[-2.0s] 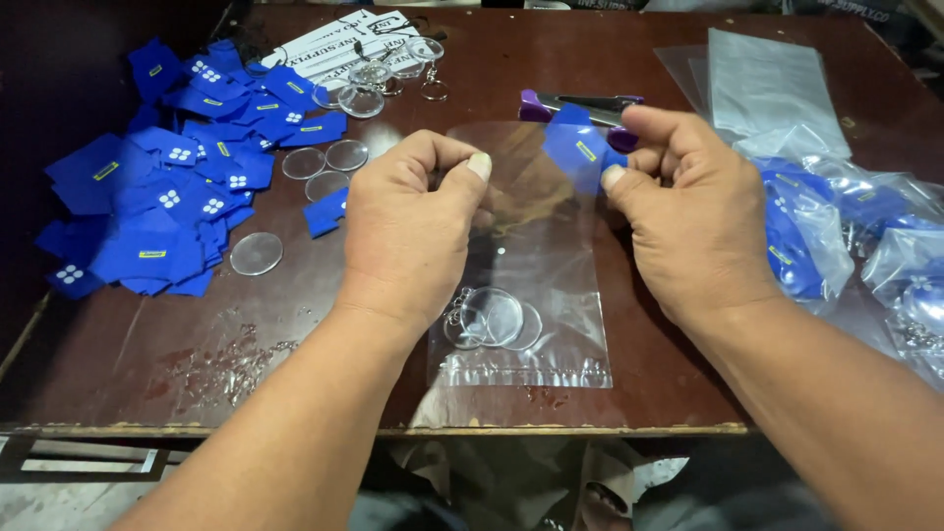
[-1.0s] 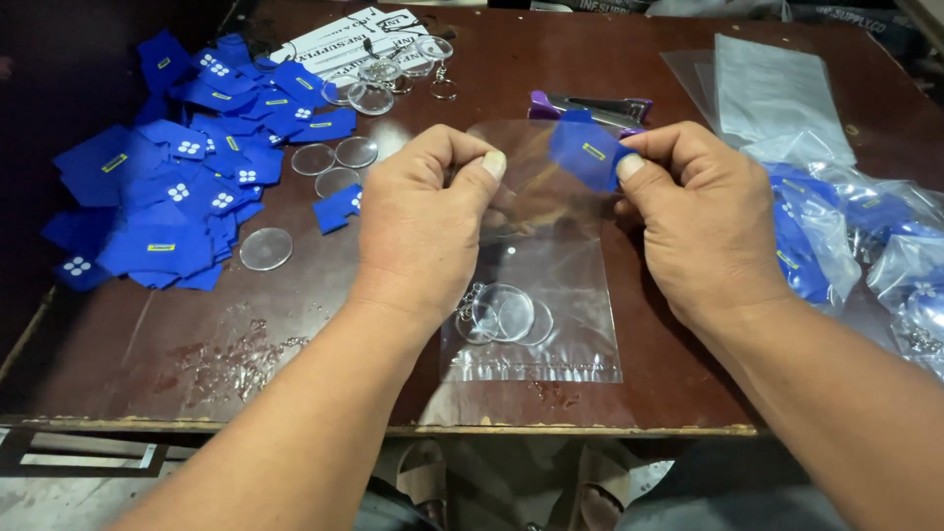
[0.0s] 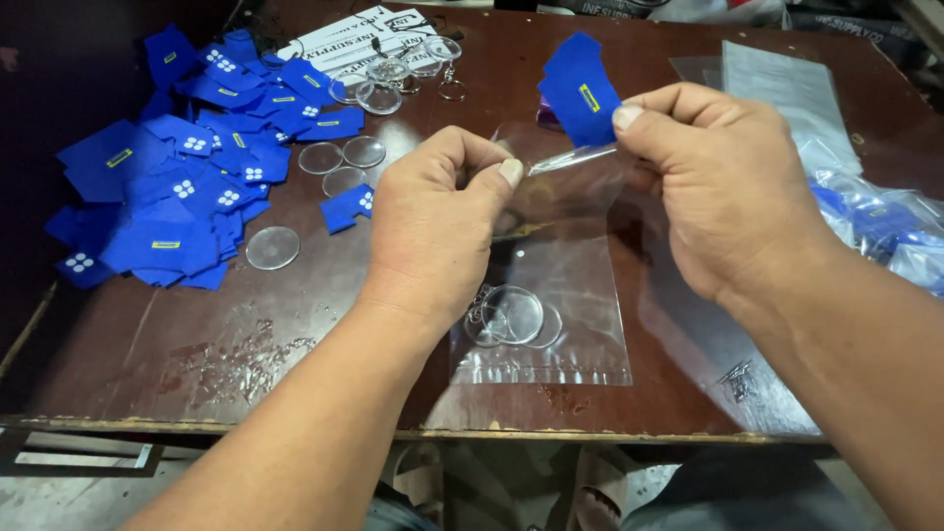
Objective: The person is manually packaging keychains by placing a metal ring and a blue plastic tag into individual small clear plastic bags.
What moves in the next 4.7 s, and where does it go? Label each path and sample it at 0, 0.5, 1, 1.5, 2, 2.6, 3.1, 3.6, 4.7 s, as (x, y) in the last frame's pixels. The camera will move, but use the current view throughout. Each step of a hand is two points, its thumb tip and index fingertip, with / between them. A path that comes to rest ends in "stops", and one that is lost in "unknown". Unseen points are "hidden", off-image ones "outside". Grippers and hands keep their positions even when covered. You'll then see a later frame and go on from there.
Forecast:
blue tag with yellow label: (581, 93) (585, 93) (581, 67) (568, 83) (563, 93) (571, 101) (570, 104) (593, 109) (578, 118)
right hand: (614, 119)/(616, 131) (617, 117)/(606, 128) (613, 90)/(602, 103) (600, 102)/(594, 117) (593, 119)/(585, 131) (590, 143)/(576, 129) (578, 82)/(574, 76) (602, 105)/(608, 88) (593, 123)/(587, 117)

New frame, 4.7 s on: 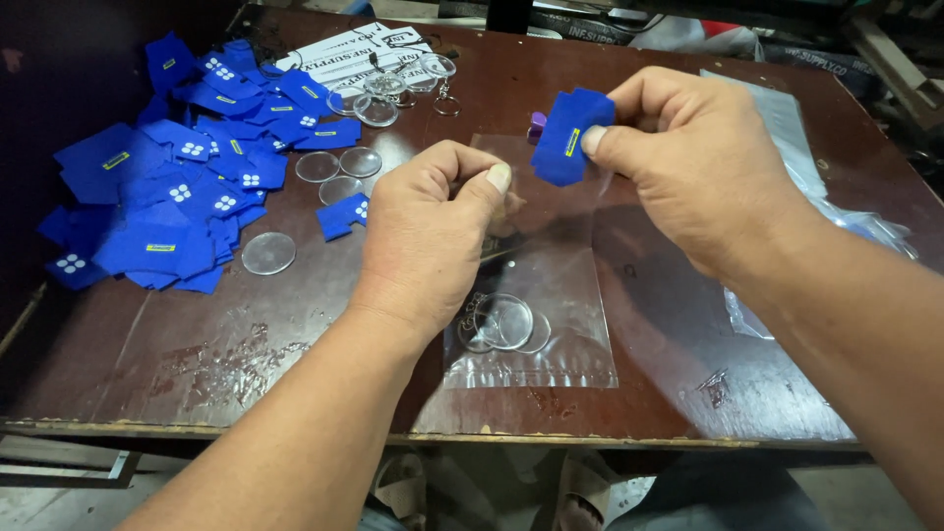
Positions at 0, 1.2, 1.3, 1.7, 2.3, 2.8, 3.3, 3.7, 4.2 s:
clear plastic bag with keyrings: (533, 263) (532, 257) (532, 257) (533, 257) (535, 233) (581, 176) (576, 135) (571, 169) (575, 175)
blue tag with yellow label: (571, 137) (552, 152) (549, 159) (536, 186) (543, 166) (548, 219) (554, 225) (525, 247) (551, 246)
left hand: (500, 173)/(510, 189) (498, 169)/(507, 184) (496, 167)/(505, 183) (499, 164)/(506, 182) (515, 159)/(509, 176) (440, 117)/(490, 152) (543, 192)/(522, 164) (521, 171)/(513, 206) (503, 200)/(517, 190)
right hand: (584, 143)/(580, 137) (560, 124)/(531, 150) (560, 130)/(528, 131) (563, 188)/(533, 127) (580, 129)/(577, 125) (634, 51)/(638, 65) (647, 22)/(662, 11) (598, 177)/(582, 181) (614, 181)/(600, 183)

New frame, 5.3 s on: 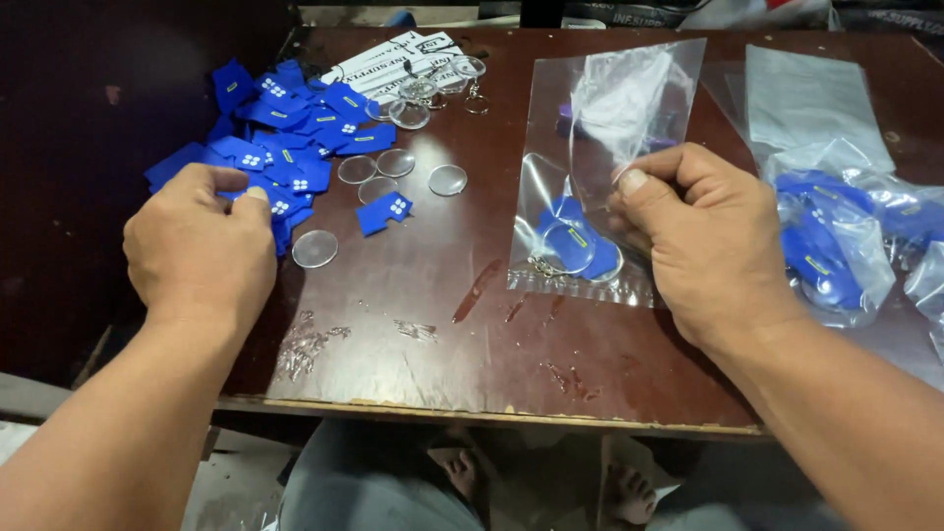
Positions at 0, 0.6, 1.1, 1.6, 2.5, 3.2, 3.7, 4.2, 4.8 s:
clear plastic bag with keyrings: (602, 177) (599, 176) (601, 176) (601, 180) (602, 176) (600, 176) (587, 192) (574, 201) (563, 216)
blue tag with yellow label: (575, 239) (577, 241) (576, 238) (577, 239) (574, 237) (576, 235) (581, 248) (584, 262) (572, 275)
blue tag with four white dots: hidden hidden hidden hidden (202, 175) (513, 150) (557, 191) (567, 200) (605, 170)
left hand: (254, 193)/(247, 188) (297, 200)/(280, 194) (270, 215)/(272, 209) (230, 178)/(225, 194) (218, 179)/(205, 168) (484, 113)/(472, 150) (541, 152)/(537, 190) (559, 173)/(558, 197) (555, 201)/(551, 200)
right hand: (620, 180)/(619, 184) (621, 176)/(618, 186) (618, 175)/(618, 183) (620, 176)/(620, 184) (621, 177)/(622, 183) (637, 179)/(624, 167) (632, 194)/(611, 165) (593, 201)/(607, 153) (632, 179)/(622, 188)

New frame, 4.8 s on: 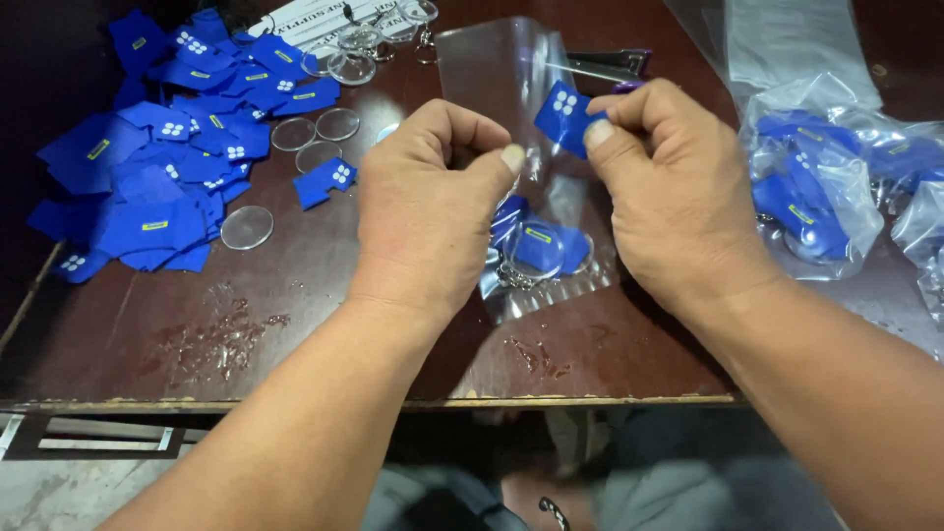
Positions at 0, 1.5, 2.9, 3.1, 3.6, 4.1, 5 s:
clear plastic bag with keyrings: (524, 174) (523, 193) (536, 210) (536, 212) (534, 214) (532, 223) (532, 223)
blue tag with yellow label: (537, 240) (513, 257) (519, 262) (518, 264) (518, 264) (517, 278) (516, 279)
blue tag with four white dots: (569, 118) (548, 143) (582, 112) (583, 118) (588, 97) (543, 144) (548, 140)
left hand: (514, 157)/(509, 155) (456, 113)/(466, 114) (471, 128)/(478, 139) (473, 128)/(481, 144) (474, 132)/(482, 145) (478, 144)/(487, 141) (469, 119)/(477, 133)
right hand: (601, 128)/(590, 138) (567, 167)/(566, 163) (610, 126)/(595, 112) (609, 127)/(593, 128) (612, 121)/(612, 128) (576, 150)/(568, 171) (582, 148)/(579, 174)

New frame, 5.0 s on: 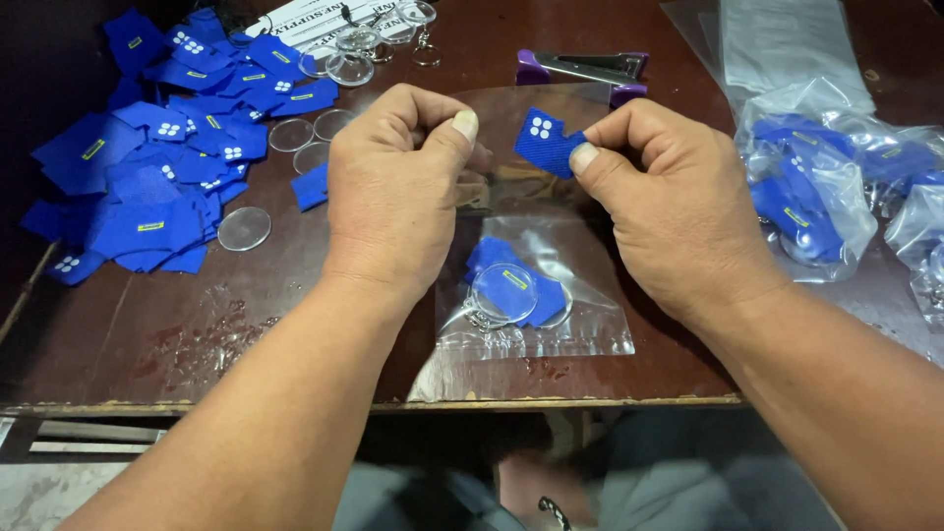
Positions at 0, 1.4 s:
clear plastic bag with keyrings: (531, 224) (530, 247)
blue tag with four white dots: (547, 142) (565, 127)
left hand: (468, 121)/(476, 135) (481, 143)/(482, 127)
right hand: (580, 150)/(577, 176) (594, 139)/(588, 160)

